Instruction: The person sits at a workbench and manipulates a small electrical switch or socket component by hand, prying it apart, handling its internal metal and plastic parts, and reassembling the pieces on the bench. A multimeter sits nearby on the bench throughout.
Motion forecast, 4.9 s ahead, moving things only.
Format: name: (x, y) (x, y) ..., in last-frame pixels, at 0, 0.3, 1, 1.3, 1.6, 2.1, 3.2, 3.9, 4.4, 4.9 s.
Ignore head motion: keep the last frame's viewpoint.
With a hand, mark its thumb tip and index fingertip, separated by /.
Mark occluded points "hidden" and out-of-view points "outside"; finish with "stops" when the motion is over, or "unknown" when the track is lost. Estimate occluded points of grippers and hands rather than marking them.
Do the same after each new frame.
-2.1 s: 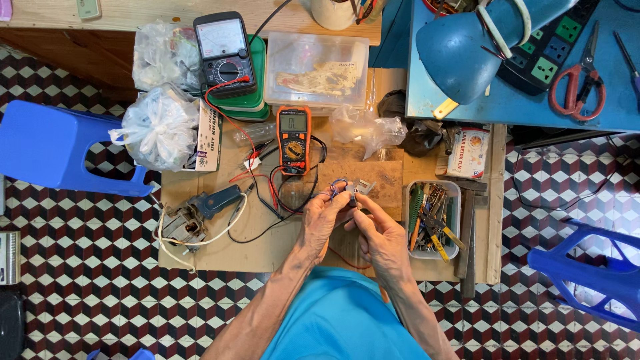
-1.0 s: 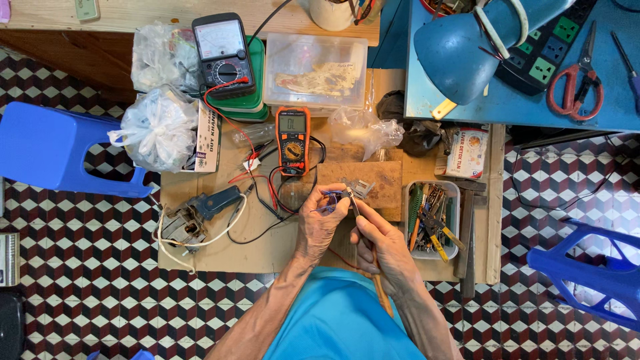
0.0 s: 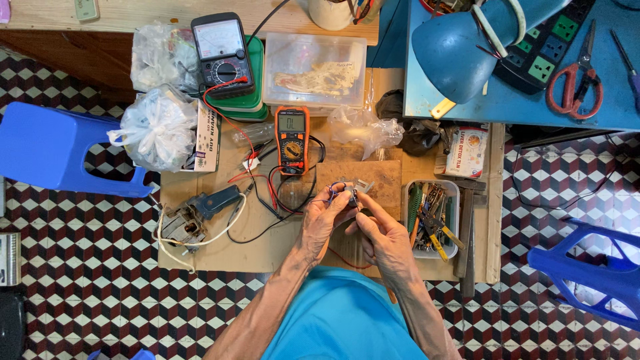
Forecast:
small black transformer with blue wires: (349, 197) (346, 194) (348, 197) (351, 196) (350, 196) (353, 199) (343, 202) (344, 203) (343, 201) (337, 203)
knife with orange wooden handle: (373, 247) (367, 232) (365, 226) (369, 222) (369, 222) (378, 238) (372, 236) (393, 237) (372, 239) (364, 241)
left hand: (344, 195)/(348, 187) (345, 198)/(345, 188) (343, 197)/(346, 192) (345, 197)/(347, 190) (343, 195)/(349, 190) (358, 202)/(357, 190) (348, 208)/(338, 181) (350, 212)/(341, 184) (341, 209)/(337, 185) (341, 210)/(335, 187)
right hand: (363, 220)/(360, 196) (355, 220)/(356, 198) (356, 225)/(353, 203) (364, 228)/(362, 201) (362, 226)/(362, 200) (371, 220)/(367, 199) (360, 207)/(354, 195) (380, 202)/(375, 190) (363, 211)/(357, 197) (354, 217)/(349, 201)

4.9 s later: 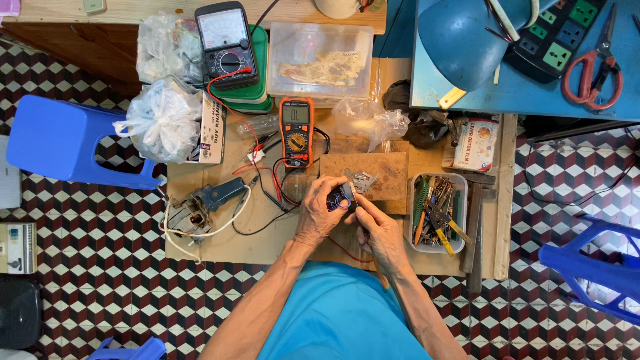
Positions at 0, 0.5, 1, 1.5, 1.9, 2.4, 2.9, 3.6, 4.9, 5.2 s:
knife with orange wooden handle: (369, 235) (368, 234) (363, 224) (348, 214) (348, 214) (351, 214) (355, 214) (369, 224) (355, 214) (377, 204)
left hand: (346, 203)/(340, 180) (346, 203)/(341, 179) (345, 203)/(338, 181) (339, 208)/(333, 181) (339, 210)/(334, 183) (343, 211)/(336, 182) (347, 210)/(338, 184) (353, 203)/(341, 186) (325, 182)/(345, 178) (334, 187)/(350, 179)
right hand: (360, 211)/(354, 194) (359, 211)/(354, 195) (353, 209)/(351, 194) (344, 220)/(347, 198) (345, 220)/(349, 202) (346, 220)/(349, 195) (354, 215)/(352, 199) (367, 210)/(362, 198) (354, 222)/(352, 201) (358, 199)/(360, 185)

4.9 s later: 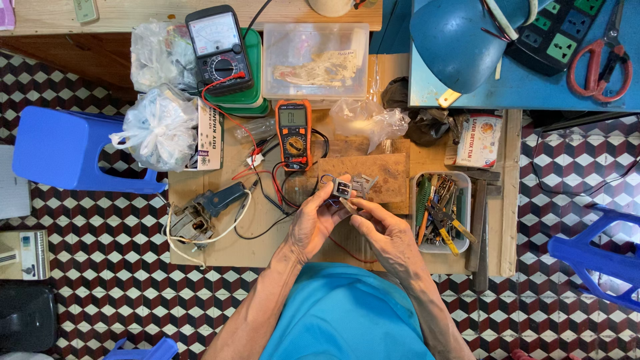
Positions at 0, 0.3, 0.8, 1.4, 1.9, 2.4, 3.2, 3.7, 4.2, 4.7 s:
knife with orange wooden handle: (357, 215) (378, 205) (372, 203) (391, 249) (376, 234) (374, 235) (377, 236) (376, 234) (363, 215) (364, 218)
left hand: (326, 184)/(346, 178) (335, 190)/(350, 180) (338, 190)/(349, 181) (338, 187)/(344, 180) (345, 187)/(349, 181) (345, 188)/(349, 182) (347, 189)/(350, 183) (351, 195)/(350, 186) (344, 199)/(345, 188) (347, 199)/(347, 186)
right hand: (356, 224)/(353, 202) (360, 201)/(361, 186) (352, 206)/(356, 186) (378, 211)/(359, 220) (372, 211)/(365, 190) (370, 211)/(361, 192) (372, 211)/(363, 195) (369, 215)/(364, 198) (361, 220)/(358, 201) (358, 220)/(361, 200)

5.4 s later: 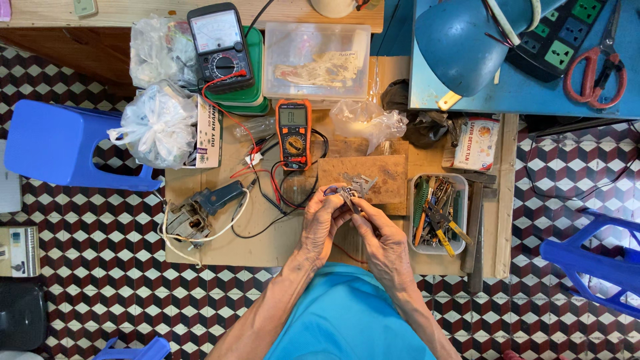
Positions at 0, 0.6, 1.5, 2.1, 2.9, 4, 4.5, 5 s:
knife with orange wooden handle: (360, 215) (364, 218) (384, 211) (362, 221) (374, 206) (372, 226) (374, 235) (371, 233)
left hand: (338, 195)/(341, 186) (337, 191)/(343, 187) (324, 182)/(336, 185) (331, 186)/(345, 178) (329, 182)/(345, 182) (343, 193)/(351, 193) (344, 191)/(346, 183) (349, 192)/(349, 183)
right hand: (356, 221)/(355, 200) (362, 223)/(357, 199) (376, 210)/(374, 190) (359, 223)/(359, 195) (362, 217)/(368, 197) (370, 201)/(371, 197) (368, 209)/(364, 185) (368, 204)/(361, 183)

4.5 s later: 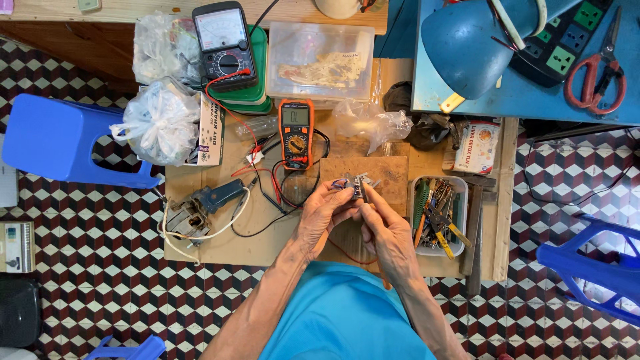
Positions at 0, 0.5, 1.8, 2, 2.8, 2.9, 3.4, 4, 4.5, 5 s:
knife with orange wooden handle: (374, 236) (371, 234) (373, 239) (373, 238) (388, 242) (383, 245) (377, 242) stops
left hand: (345, 192)/(347, 183) (350, 193)/(350, 184) (356, 195)/(353, 186) (357, 197)/(353, 188) (341, 190)/(350, 183) (343, 189)/(351, 182) (341, 190)/(351, 183) (346, 192)/(350, 182) stops
right hand: (368, 209)/(365, 186) (368, 205)/(361, 184) (368, 202)/(360, 186) (367, 201)/(362, 188) (384, 206)/(376, 190) (379, 213)/(369, 196) (372, 220)/(366, 199) stops

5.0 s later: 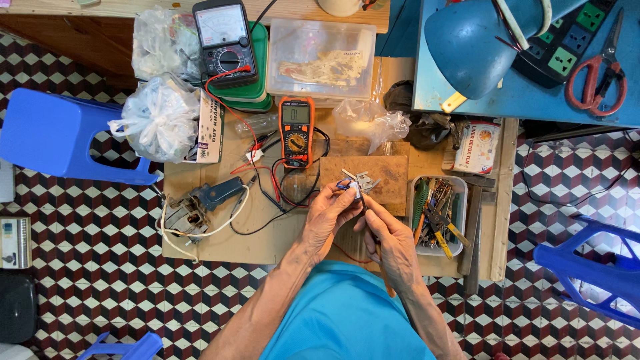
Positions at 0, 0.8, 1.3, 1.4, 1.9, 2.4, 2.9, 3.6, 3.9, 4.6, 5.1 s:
knife with orange wooden handle: (376, 240) (376, 240) (388, 240) (386, 236) (368, 222) (368, 220) (366, 220) (362, 218) (360, 219) (363, 218) (366, 217)
left hand: (348, 192)/(350, 184) (350, 193)/(349, 186) (333, 187)/(338, 189) (328, 186)/(335, 187) (330, 184)/(341, 184) (338, 187)/(344, 183) (339, 187)/(343, 179) (338, 191)/(348, 183) (339, 193)/(349, 188) (346, 191)/(351, 184) (348, 193)/(353, 186)
right hand: (373, 215)/(361, 196) (371, 214)/(363, 197) (386, 209)/(380, 193) (383, 205)/(375, 190) (366, 221)/(364, 201) (365, 217)/(364, 198) (360, 215)/(363, 196) (358, 217)/(362, 194) (356, 220)/(362, 194) (356, 213)/(357, 192) (363, 217)/(362, 195)

